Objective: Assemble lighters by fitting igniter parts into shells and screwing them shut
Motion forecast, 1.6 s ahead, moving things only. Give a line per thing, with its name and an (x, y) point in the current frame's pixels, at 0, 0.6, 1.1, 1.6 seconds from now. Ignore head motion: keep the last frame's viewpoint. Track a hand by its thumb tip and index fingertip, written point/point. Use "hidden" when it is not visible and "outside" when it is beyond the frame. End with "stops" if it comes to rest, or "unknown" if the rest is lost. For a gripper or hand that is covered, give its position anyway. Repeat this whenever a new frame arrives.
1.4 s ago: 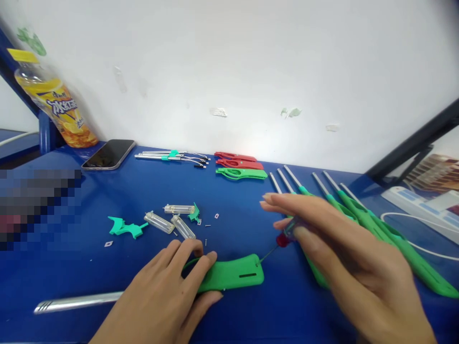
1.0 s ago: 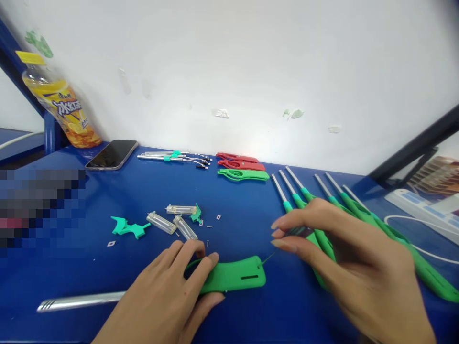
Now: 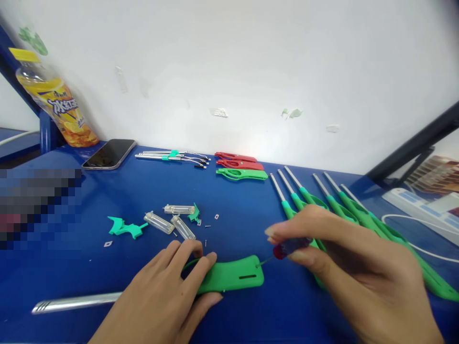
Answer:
red and purple screwdriver: (280, 251) (280, 252) (281, 252) (267, 210)
right hand: (285, 242)/(273, 241) (293, 242)/(274, 231) (272, 247)/(292, 243) (275, 213)/(282, 213)

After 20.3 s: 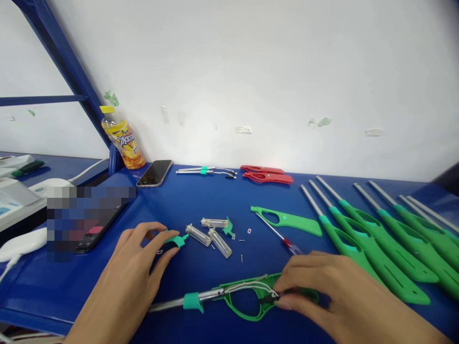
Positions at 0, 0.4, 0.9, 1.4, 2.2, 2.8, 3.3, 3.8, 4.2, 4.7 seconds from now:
metal igniter tube with wires: (195, 300) (194, 301) (194, 300) (200, 299) (203, 296) stops
teal plastic trigger: (179, 241) (177, 240) (202, 270) (223, 281) (256, 298) (257, 297) stops
left hand: (177, 243)/(178, 233) (175, 244)/(177, 236) (183, 275)/(195, 261) unknown
right hand: (277, 294)/(273, 307) (277, 294)/(272, 307) (277, 292)/(272, 302) (276, 292)/(274, 304) (277, 292)/(277, 304) (277, 294)/(277, 306) (275, 290)/(275, 301) (280, 287)/(275, 302) (286, 288)/(284, 312) (282, 283)/(279, 305)

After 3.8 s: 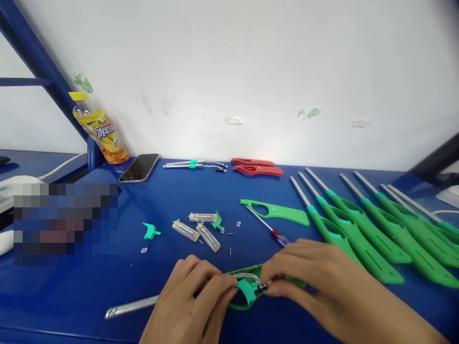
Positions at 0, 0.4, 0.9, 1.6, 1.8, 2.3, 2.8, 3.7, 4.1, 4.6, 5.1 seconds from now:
left hand: (219, 282)/(236, 286) (220, 283)/(237, 284) (219, 285)/(238, 284) (214, 290)/(239, 274) (211, 287)/(240, 274) (232, 291)/(242, 279) (235, 292)/(243, 276) (234, 291)/(246, 277) (235, 289)/(247, 277) (232, 294)/(244, 279) (232, 292)/(245, 276)
right hand: (267, 279)/(262, 293) (273, 279)/(270, 303) (270, 274)/(266, 296) (270, 278)/(265, 294) (269, 279)/(263, 293) (264, 283)/(268, 291) (263, 278)/(265, 294) (265, 278)/(273, 297) (262, 279)/(267, 296) (262, 279)/(274, 301) (262, 278)/(262, 297)

